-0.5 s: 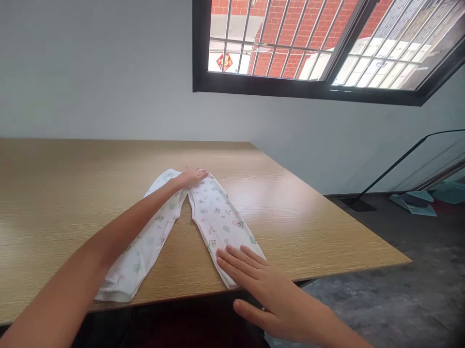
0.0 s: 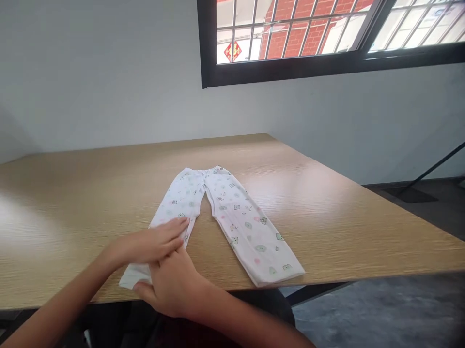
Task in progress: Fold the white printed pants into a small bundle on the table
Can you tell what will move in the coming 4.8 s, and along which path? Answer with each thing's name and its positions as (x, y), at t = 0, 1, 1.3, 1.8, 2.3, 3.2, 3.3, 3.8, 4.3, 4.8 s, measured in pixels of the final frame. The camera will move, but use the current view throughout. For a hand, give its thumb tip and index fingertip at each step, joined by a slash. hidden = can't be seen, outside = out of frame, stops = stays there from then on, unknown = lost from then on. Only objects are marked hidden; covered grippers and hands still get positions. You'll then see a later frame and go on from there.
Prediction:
white printed pants: (217, 205) (219, 206) (189, 208) (171, 216) (204, 240) (218, 247) (214, 228) (209, 230) (214, 219) (219, 227)
right hand: (129, 285)/(141, 240) (289, 252)/(294, 263) (255, 257)/(253, 260) (152, 260)/(157, 244) (225, 308)/(198, 274) (225, 229)/(229, 236) (220, 192)/(222, 197) (226, 265)/(209, 237) (251, 245)/(232, 237) (239, 210)/(244, 217)

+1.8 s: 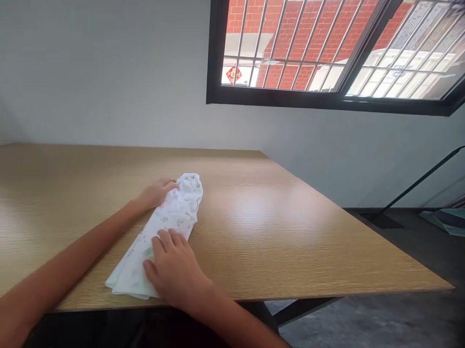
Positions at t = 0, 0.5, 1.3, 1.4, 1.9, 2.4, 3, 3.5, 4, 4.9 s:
white printed pants: (166, 222) (198, 249) (214, 256) (210, 237) (203, 239) (210, 229) (215, 236) (215, 238) (214, 232) (302, 307)
left hand: (173, 193)/(179, 192) (205, 219)/(215, 212) (198, 231)/(202, 226) (199, 210)/(202, 203) (217, 227)/(230, 220) (209, 247)/(211, 230) (202, 225)/(203, 228) (219, 218)/(219, 204) (206, 217)/(206, 216) (275, 284)/(275, 264)
right hand: (144, 267)/(150, 250) (216, 321)/(192, 284) (223, 238)/(226, 246) (219, 202)/(220, 207) (219, 276)/(204, 246) (244, 257)/(226, 248) (235, 221)/(240, 228) (222, 228)/(217, 209) (239, 240)/(231, 223) (272, 295)/(259, 250)

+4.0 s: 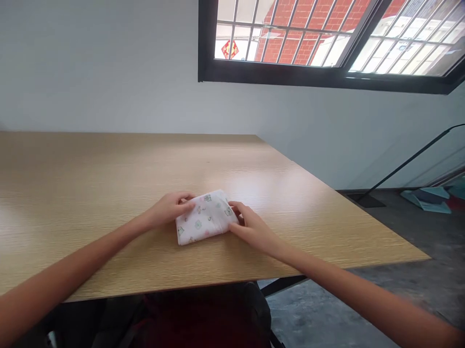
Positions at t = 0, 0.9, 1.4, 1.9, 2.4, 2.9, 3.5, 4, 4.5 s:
white printed pants: (206, 217) (290, 287) (397, 300) (230, 218) (205, 194) (210, 202) (210, 202) (210, 202) (212, 206)
left hand: (197, 202)/(198, 202) (265, 265)/(266, 246) (407, 301)/(397, 264) (171, 135)/(166, 143) (176, 163)/(177, 164) (224, 186)/(230, 183) (175, 213)/(180, 210) (183, 172)/(187, 170) (219, 174)/(223, 175)
right hand: (232, 224)/(223, 207) (261, 277)/(250, 234) unknown

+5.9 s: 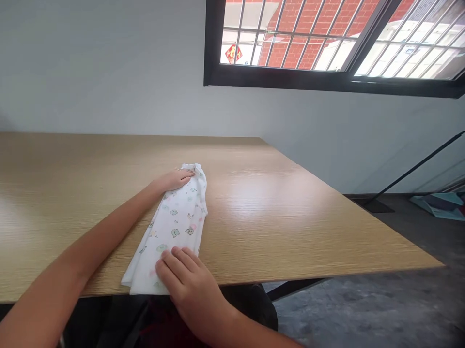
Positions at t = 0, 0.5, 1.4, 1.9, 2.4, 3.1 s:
white printed pants: (174, 227) (192, 239) (187, 221) (193, 221) (202, 222) (205, 224)
right hand: (167, 279)/(159, 266) (183, 286)/(185, 295) (203, 275)/(184, 242) (224, 240)/(218, 244) unknown

